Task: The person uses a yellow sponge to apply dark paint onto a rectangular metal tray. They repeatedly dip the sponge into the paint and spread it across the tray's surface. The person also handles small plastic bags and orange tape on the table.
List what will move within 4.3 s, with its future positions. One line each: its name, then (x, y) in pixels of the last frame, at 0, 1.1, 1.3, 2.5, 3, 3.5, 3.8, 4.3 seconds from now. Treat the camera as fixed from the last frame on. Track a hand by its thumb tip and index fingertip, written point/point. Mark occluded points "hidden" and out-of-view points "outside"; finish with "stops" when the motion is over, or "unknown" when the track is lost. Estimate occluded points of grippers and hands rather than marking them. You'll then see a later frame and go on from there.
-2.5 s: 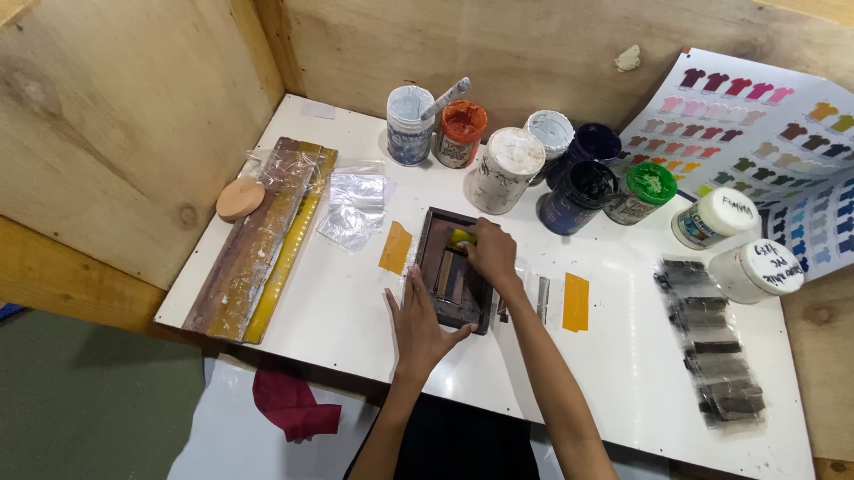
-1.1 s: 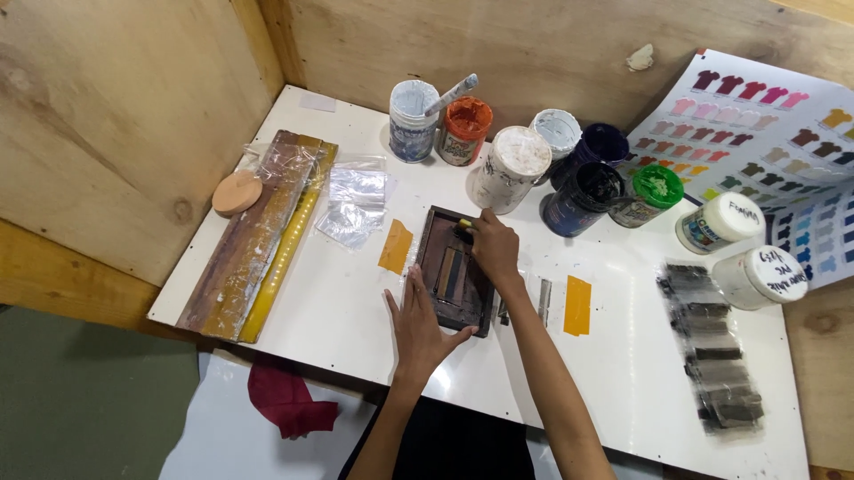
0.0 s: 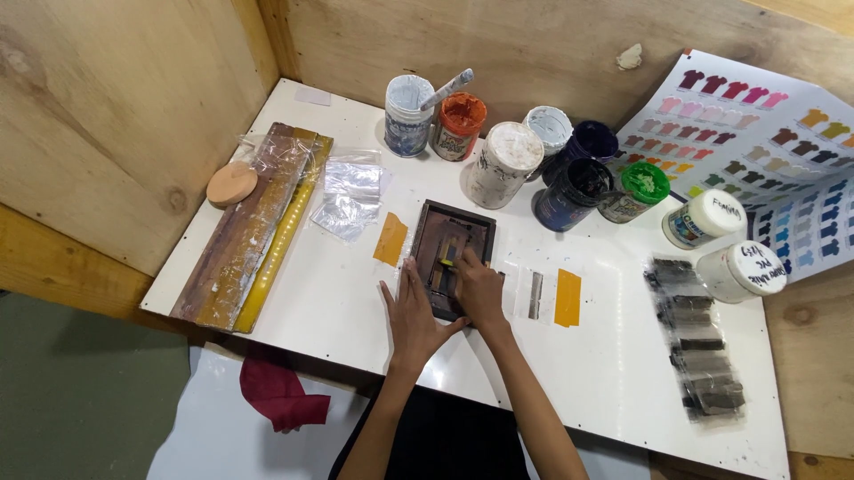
yellow sponge: (450, 264) (441, 289) (449, 274) (476, 254) stops
left hand: (469, 319)/(415, 261) (458, 319)/(415, 262) (463, 323)/(414, 261) (473, 319)/(414, 261) (471, 325)/(415, 260) (464, 320)/(430, 304) stops
right hand: (456, 268)/(455, 268) (450, 295)/(447, 291) (457, 282)/(457, 279) (480, 255)/(486, 261) (479, 250)/(497, 265) (501, 263)/(512, 256) stops

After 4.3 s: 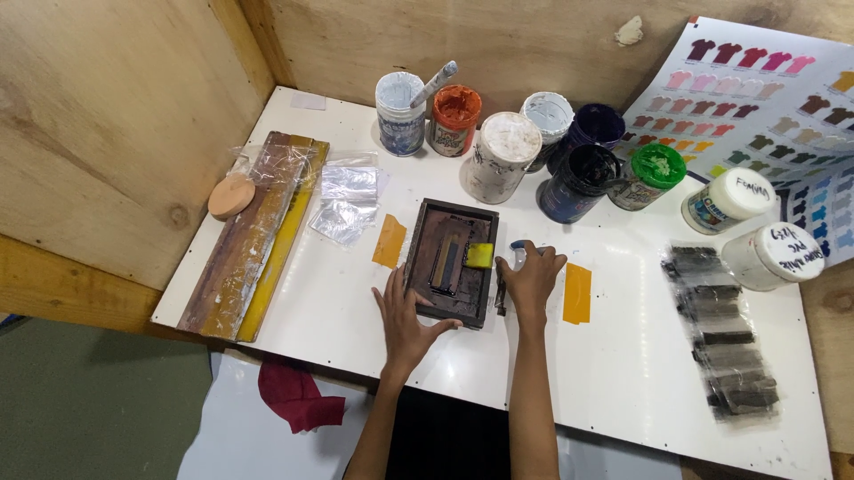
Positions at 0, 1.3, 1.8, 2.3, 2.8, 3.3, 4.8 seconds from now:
dark rectangular tray (screen frame): (451, 263) (433, 256) (340, 239) (398, 250) (407, 257) stops
yellow sponge: (479, 255) (462, 246) (373, 224) (429, 245) stops
left hand: (461, 321)/(427, 305) (449, 313)/(414, 302) (363, 305)/(325, 297) (408, 313)/(374, 297) (416, 315)/(384, 299) stops
right hand: (501, 262)/(517, 250) (499, 262)/(519, 250) (499, 262)/(517, 250) (500, 254)/(516, 244) (500, 254)/(515, 246) (499, 255)/(516, 246) (443, 254)/(453, 236)

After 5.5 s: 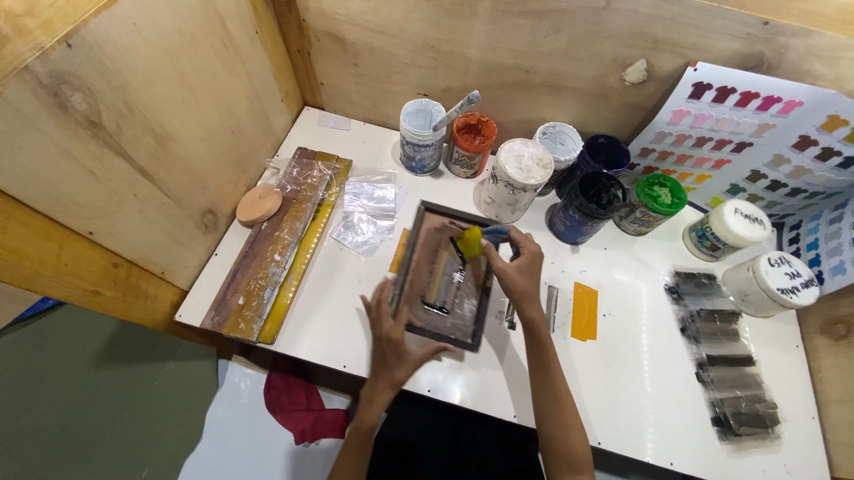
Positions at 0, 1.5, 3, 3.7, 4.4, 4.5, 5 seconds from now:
dark rectangular tray (screen frame): (447, 275) (392, 254) (431, 265) (455, 271) stops
yellow sponge: (470, 243) (402, 223) (446, 237) (469, 245) stops
clear plastic strip with dark prints: (506, 303) (502, 294) (527, 293) stops
left hand: (457, 350)/(416, 300) (409, 318)/(376, 309) (442, 324)/(407, 311) (460, 327)/(431, 311) stops
right hand: (480, 241)/(485, 232) (575, 298)/(584, 295) (606, 288)/(618, 284) (604, 293)/(617, 289) (603, 296)/(613, 293) (604, 297)/(613, 293) (562, 280)/(565, 268)

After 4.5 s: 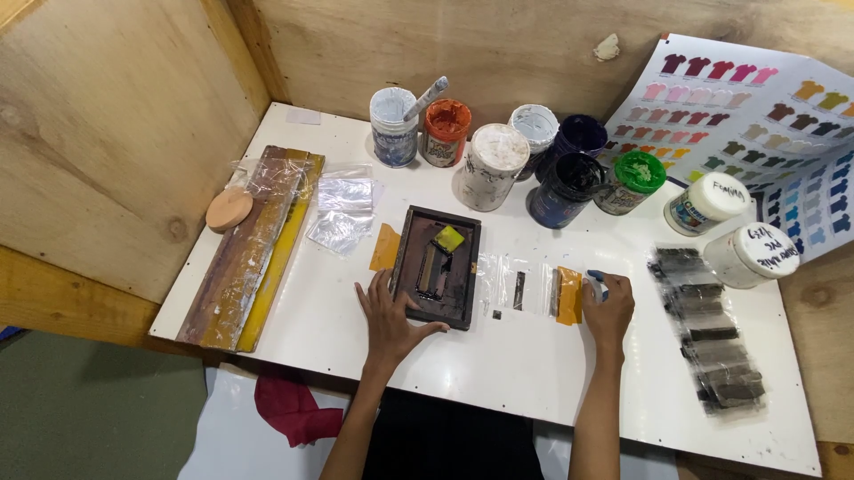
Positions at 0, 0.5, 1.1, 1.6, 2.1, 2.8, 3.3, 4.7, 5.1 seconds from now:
left hand: (447, 324)/(414, 310) (447, 326)/(412, 308) (468, 311)/(414, 248) (473, 314)/(413, 246) (474, 313)/(413, 248) (473, 314)/(411, 248) (473, 314)/(412, 248) (412, 227)/(414, 211) (410, 227)/(412, 210)
right hand: (589, 280)/(598, 277) (545, 268)/(547, 255) (449, 242)/(462, 230) (451, 246)/(465, 234) (452, 239)/(461, 227) (450, 238)/(453, 234) (449, 236)/(454, 234) (448, 235)/(453, 232) (453, 244)/(447, 243)

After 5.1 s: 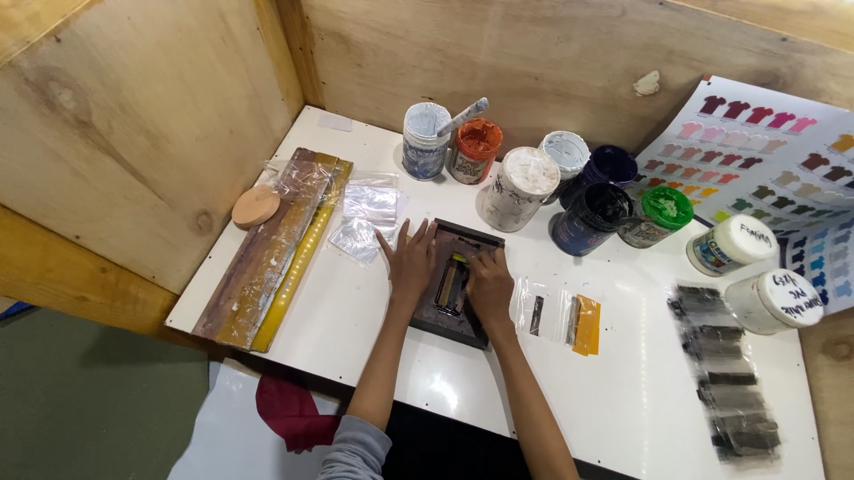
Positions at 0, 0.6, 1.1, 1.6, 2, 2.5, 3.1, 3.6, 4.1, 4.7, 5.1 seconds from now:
yellow sponge: (460, 260) (454, 287) (449, 296) (450, 296) (449, 299) (462, 290) (452, 304) (449, 297) (454, 279) (456, 266) (459, 259)
left hand: (432, 242)/(435, 224) (431, 241)/(434, 224) (429, 251)/(428, 240) (455, 331)/(415, 270) (462, 340)/(416, 272) (471, 343)/(417, 273) stops
right hand: (473, 263)/(467, 261) (469, 292)/(460, 287) (465, 304)/(456, 298) (465, 301)/(457, 296) (463, 303)/(456, 299) (470, 298)/(472, 294) (459, 309)/(456, 304) (460, 305)/(460, 296) (463, 288)/(463, 278) (463, 271)/(465, 264) (465, 263)/(467, 255)

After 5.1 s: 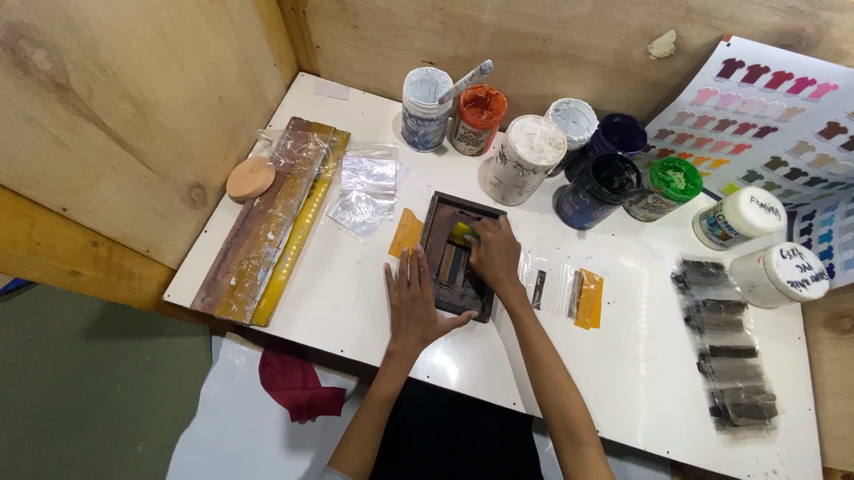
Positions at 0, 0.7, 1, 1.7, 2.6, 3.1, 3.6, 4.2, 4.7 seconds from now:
yellow sponge: (462, 233) (479, 217) (475, 216) (462, 234) (450, 276) (453, 276) (454, 282) (458, 246) (465, 229)
right hand: (468, 237)/(469, 230) (486, 220)/(490, 215) (478, 219)/(483, 214) (474, 239)/(469, 238) (467, 280)/(458, 277) (467, 282)/(461, 277) (464, 288)/(459, 281) (468, 251)/(466, 242) (474, 235)/(473, 226)

